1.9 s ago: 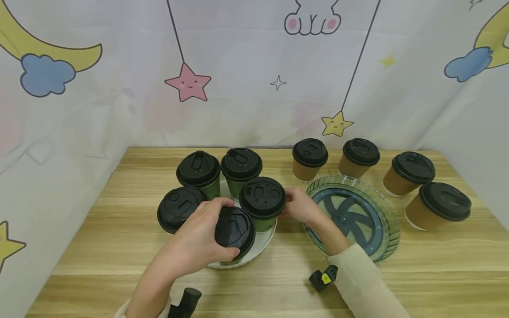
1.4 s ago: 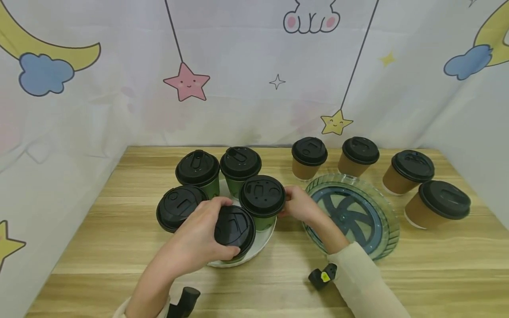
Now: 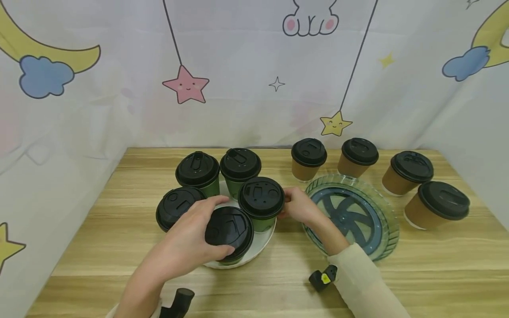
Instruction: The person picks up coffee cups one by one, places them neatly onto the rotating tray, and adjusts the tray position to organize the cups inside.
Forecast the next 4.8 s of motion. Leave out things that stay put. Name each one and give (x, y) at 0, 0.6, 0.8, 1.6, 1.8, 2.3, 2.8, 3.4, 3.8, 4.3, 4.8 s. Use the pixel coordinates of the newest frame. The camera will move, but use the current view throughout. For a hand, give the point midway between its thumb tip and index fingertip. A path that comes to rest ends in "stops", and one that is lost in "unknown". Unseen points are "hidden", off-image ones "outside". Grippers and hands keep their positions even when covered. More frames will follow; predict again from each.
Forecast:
left hand: (229, 220) (215, 197) (213, 192) (261, 186) (274, 187) (298, 188) (312, 192) (316, 189) (312, 189) (307, 194) (301, 205)
right hand: (268, 202) (269, 199) (271, 196) (299, 180) (306, 180) (321, 180) (333, 180) (341, 179) (353, 181) (365, 184) (366, 184)

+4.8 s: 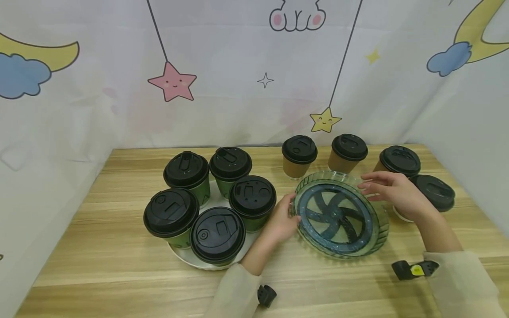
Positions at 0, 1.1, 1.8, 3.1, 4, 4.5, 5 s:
brown coffee cup with black lid: (298, 155) (298, 155) (298, 155) (298, 154) (317, 162) (325, 186) (330, 208)
right hand: (356, 179) (328, 148) (300, 141) (296, 143) (315, 147) (325, 171) (332, 194)

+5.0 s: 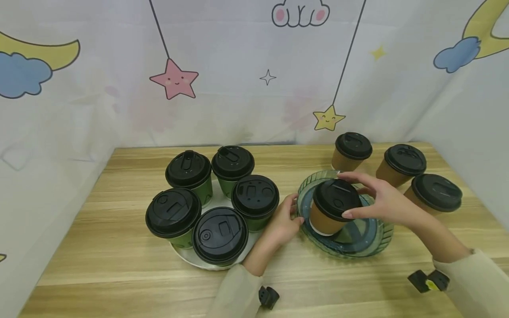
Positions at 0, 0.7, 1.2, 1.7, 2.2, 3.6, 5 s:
brown coffee cup with black lid: (334, 208) (336, 217) (335, 218) (329, 213) (328, 212) (320, 198) (323, 187)
right hand: (336, 193) (335, 206) (343, 201) (369, 194) (377, 191) (379, 195) (378, 183)

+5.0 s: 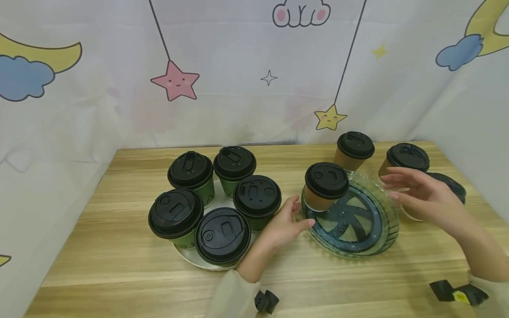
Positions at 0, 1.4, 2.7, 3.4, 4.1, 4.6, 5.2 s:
brown coffee cup with black lid: (353, 152) hidden (385, 162) (370, 211) (352, 223) (350, 223) (343, 221)

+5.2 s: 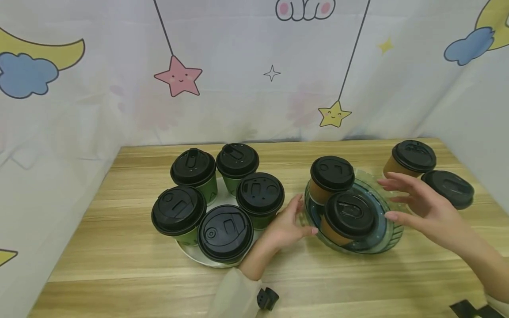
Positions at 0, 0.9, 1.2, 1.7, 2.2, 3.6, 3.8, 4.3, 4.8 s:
brown coffee cup with black lid: (330, 179) (336, 173) (340, 171) (344, 170) (348, 170) (358, 170) stops
brown coffee cup with black lid: (347, 219) (337, 211) (333, 206) (330, 202) (328, 197) (326, 188) stops
right hand: (381, 195) (388, 191) (391, 189) (394, 188) (399, 190) (448, 171) (451, 175) (447, 180) (446, 181)

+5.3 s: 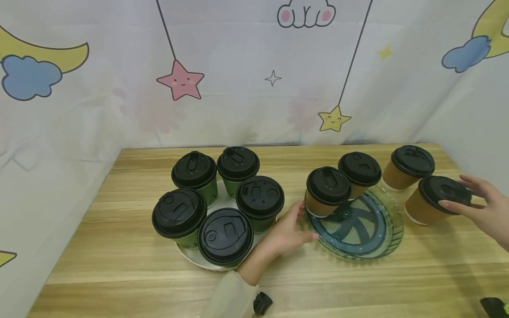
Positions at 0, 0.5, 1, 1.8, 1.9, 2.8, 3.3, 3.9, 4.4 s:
brown coffee cup with black lid: (358, 174) (358, 174) (358, 174) (358, 174) (358, 174) (358, 174) (361, 175) (366, 177) (373, 181)
brown coffee cup with black lid: (326, 192) (326, 192) (326, 192) (326, 192) (326, 192) (326, 192) (326, 189) (328, 185) (331, 180)
brown coffee cup with black lid: (437, 200) (444, 194) (395, 208) (361, 226) (360, 227) (360, 228) (357, 228) (351, 226) (342, 220)
right hand: (445, 186) (456, 178) (401, 194) (364, 215) (363, 216) (364, 219) (395, 195) (402, 196) (399, 199)

